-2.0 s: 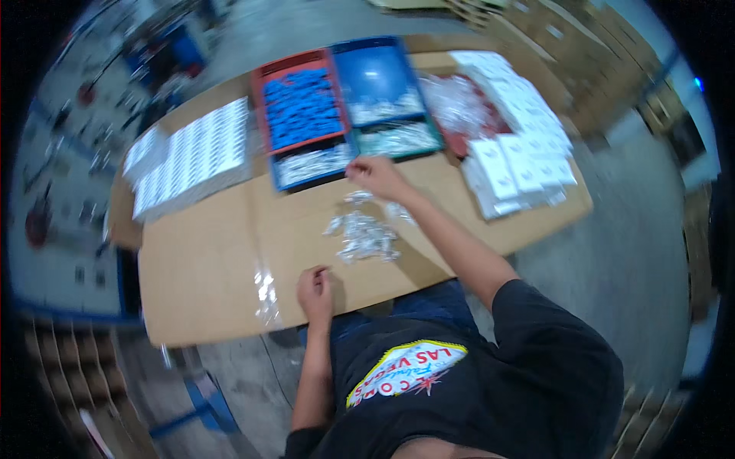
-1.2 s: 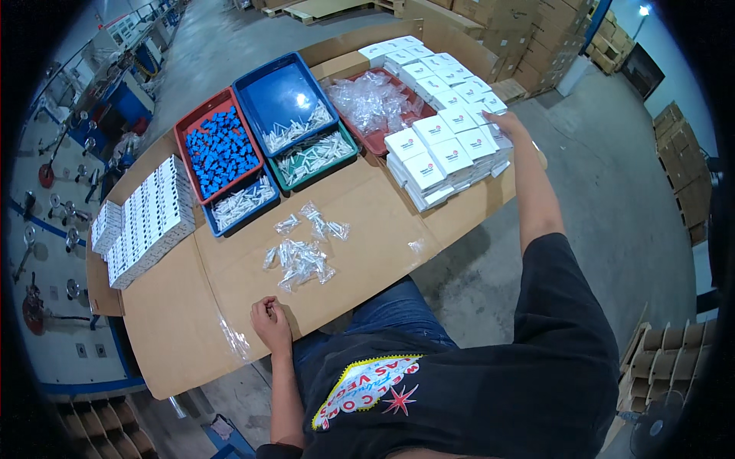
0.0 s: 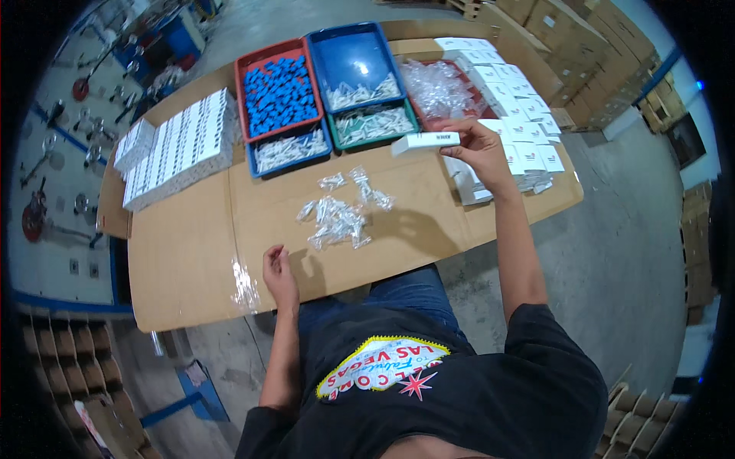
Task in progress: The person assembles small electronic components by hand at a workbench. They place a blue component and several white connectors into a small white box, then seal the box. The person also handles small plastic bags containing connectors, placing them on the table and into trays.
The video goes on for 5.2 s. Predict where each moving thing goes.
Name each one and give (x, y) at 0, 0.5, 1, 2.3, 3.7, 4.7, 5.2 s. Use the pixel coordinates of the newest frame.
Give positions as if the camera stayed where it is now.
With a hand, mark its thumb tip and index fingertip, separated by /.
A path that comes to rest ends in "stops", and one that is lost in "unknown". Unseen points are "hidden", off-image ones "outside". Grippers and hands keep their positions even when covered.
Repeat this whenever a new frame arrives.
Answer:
small white cardboard box: (425, 143) (327, 254) (312, 267) (310, 265) (300, 264) (315, 266) (314, 259)
left hand: (284, 251)/(283, 245) (311, 234)/(343, 225) (315, 247)/(342, 236) (313, 252)/(332, 243) (323, 256)/(304, 229) (341, 271)/(309, 228) (351, 274)/(314, 231)
right hand: (444, 151)/(442, 132) (350, 239)/(345, 216) (333, 281)/(322, 237) unknown

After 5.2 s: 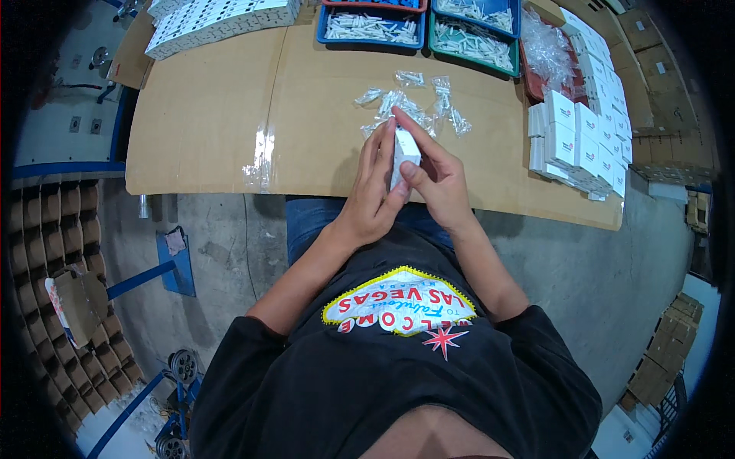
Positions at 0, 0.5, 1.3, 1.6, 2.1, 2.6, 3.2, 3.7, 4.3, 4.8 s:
small white cardboard box: (404, 155) (407, 153) (396, 150) (388, 149) (381, 157) (381, 168) (363, 147) (392, 157) (382, 166) (377, 168)
left hand: (415, 188)/(388, 121) (415, 192)/(392, 125) (399, 184)/(375, 126) (399, 182)/(362, 121) (399, 206)/(360, 123) (400, 213)/(357, 130) (334, 142)/(356, 118) (350, 136)/(385, 133) (348, 141)/(397, 146) (349, 146)/(391, 153)
right hand: (396, 167)/(400, 118) (397, 166)/(408, 123) (403, 166)/(403, 116) (387, 167)/(389, 129) (371, 170)/(378, 136) (396, 166)/(376, 143) (373, 180)/(388, 128) (391, 184)/(389, 141) (386, 186)/(384, 153) (386, 184)/(381, 157)

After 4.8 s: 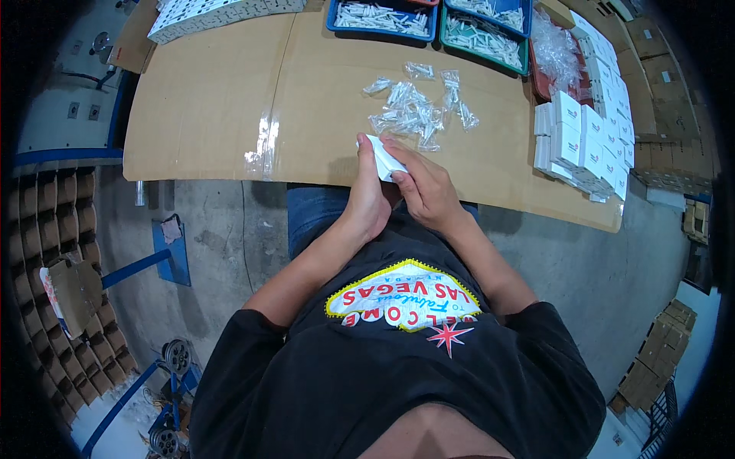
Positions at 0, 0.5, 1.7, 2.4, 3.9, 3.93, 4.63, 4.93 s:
small white cardboard box: (385, 158) (380, 154) (388, 153) (396, 153) (389, 151) (389, 151) (408, 149) (409, 153)
left hand: (357, 134)/(398, 143) (359, 132)/(398, 139) (373, 137)/(396, 141) (382, 136)/(412, 147) (382, 144)/(399, 141) (381, 144)/(398, 141) (412, 165)/(397, 113) (416, 176)/(397, 118)
right hand: (393, 175)/(389, 147) (397, 162)/(388, 145) (427, 138)/(411, 133) (397, 170)/(396, 133) (404, 166)/(393, 127) (404, 166)/(392, 127) (409, 148)/(406, 119) (414, 153)/(408, 121)

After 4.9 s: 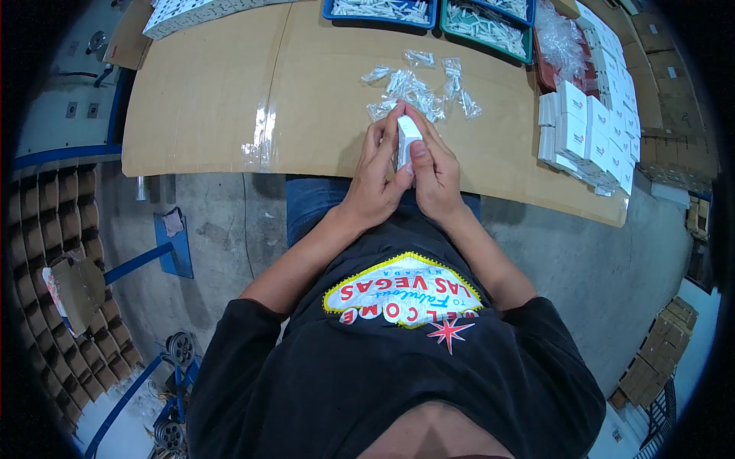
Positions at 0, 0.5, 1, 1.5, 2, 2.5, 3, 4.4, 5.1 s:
small white cardboard box: (408, 143) (414, 145) (410, 138) (388, 135) (383, 132) (395, 140) (393, 145) (384, 146) (383, 152)
left hand: (416, 167)/(396, 107) (423, 172)/(401, 108) (416, 158)/(395, 101) (393, 132)/(379, 98) (394, 142)/(375, 99) (425, 199)/(379, 96) (418, 201)/(383, 102) (344, 124)/(387, 117) (357, 131)/(392, 132)
right hand: (413, 143)/(407, 110) (425, 144)/(411, 113) (423, 135)/(408, 106) (398, 157)/(398, 118) (405, 152)/(399, 116) (394, 137)/(386, 115) (410, 132)/(378, 146) (389, 177)/(383, 128) (387, 173)/(384, 121)

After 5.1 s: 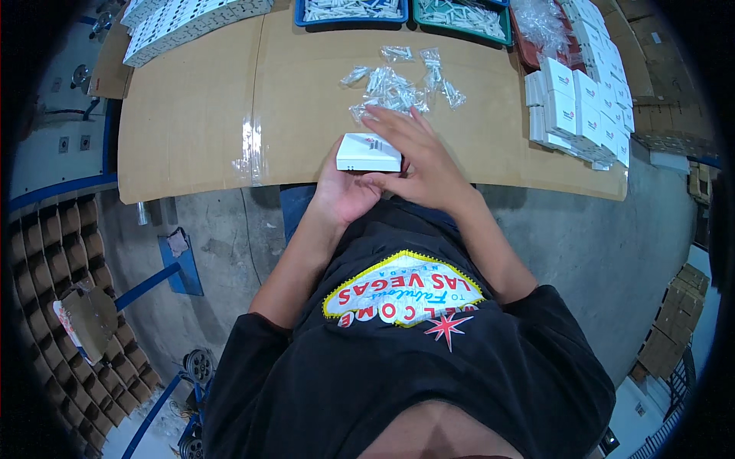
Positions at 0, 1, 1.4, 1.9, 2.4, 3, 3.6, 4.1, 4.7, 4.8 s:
small white cardboard box: (369, 153) (379, 124) (374, 139) (364, 149) (374, 139) (383, 140) (375, 165) (368, 139) stops
left hand: (342, 135)/(377, 131) (402, 158)/(356, 91) (341, 121)/(388, 118) (338, 129)/(372, 115) (397, 184)/(349, 97) (398, 178)/(359, 101) (342, 126)/(393, 151) (359, 133)/(387, 133) (352, 135)/(378, 131) (353, 136)/(378, 131)
right hand: (374, 174)/(364, 123) (387, 158)/(386, 108) (374, 178)/(369, 125) (368, 185)/(361, 129) (385, 184)/(389, 135) (408, 142)/(394, 114) (393, 194)/(367, 134) (373, 164)/(378, 124) (375, 159)/(373, 127) (376, 160)/(372, 128)

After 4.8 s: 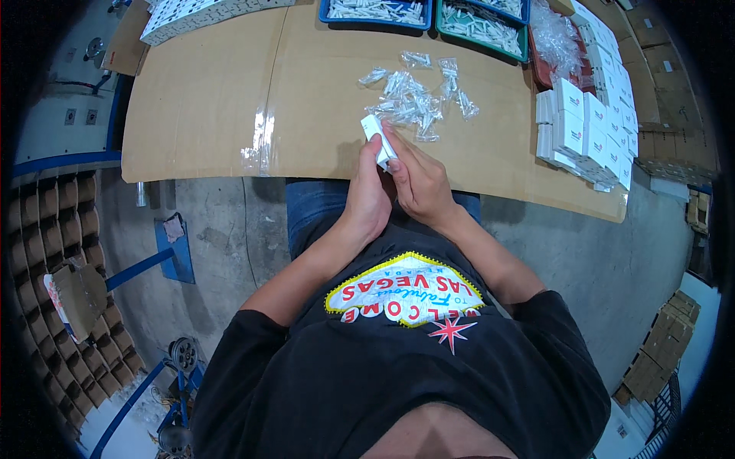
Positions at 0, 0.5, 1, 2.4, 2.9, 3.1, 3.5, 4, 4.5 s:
small white cardboard box: (379, 142) (385, 147) (387, 146) (393, 146) (392, 145) (386, 141) (402, 150) (407, 150) (392, 145)
left hand: (369, 135)/(392, 133) (375, 132)/(393, 136) (392, 142)/(387, 125) (379, 132)/(405, 135) (379, 135)/(402, 137) (382, 135)/(390, 122) (412, 160)/(392, 112) (416, 173)/(397, 115) (419, 185)/(374, 107)
right hand: (390, 160)/(389, 129) (401, 150)/(388, 131) (414, 134)/(400, 132) (395, 172)/(395, 120) (402, 167)/(395, 121) (404, 158)/(392, 116) (406, 147)/(402, 116) (415, 148)/(402, 117) (402, 145)/(387, 127)

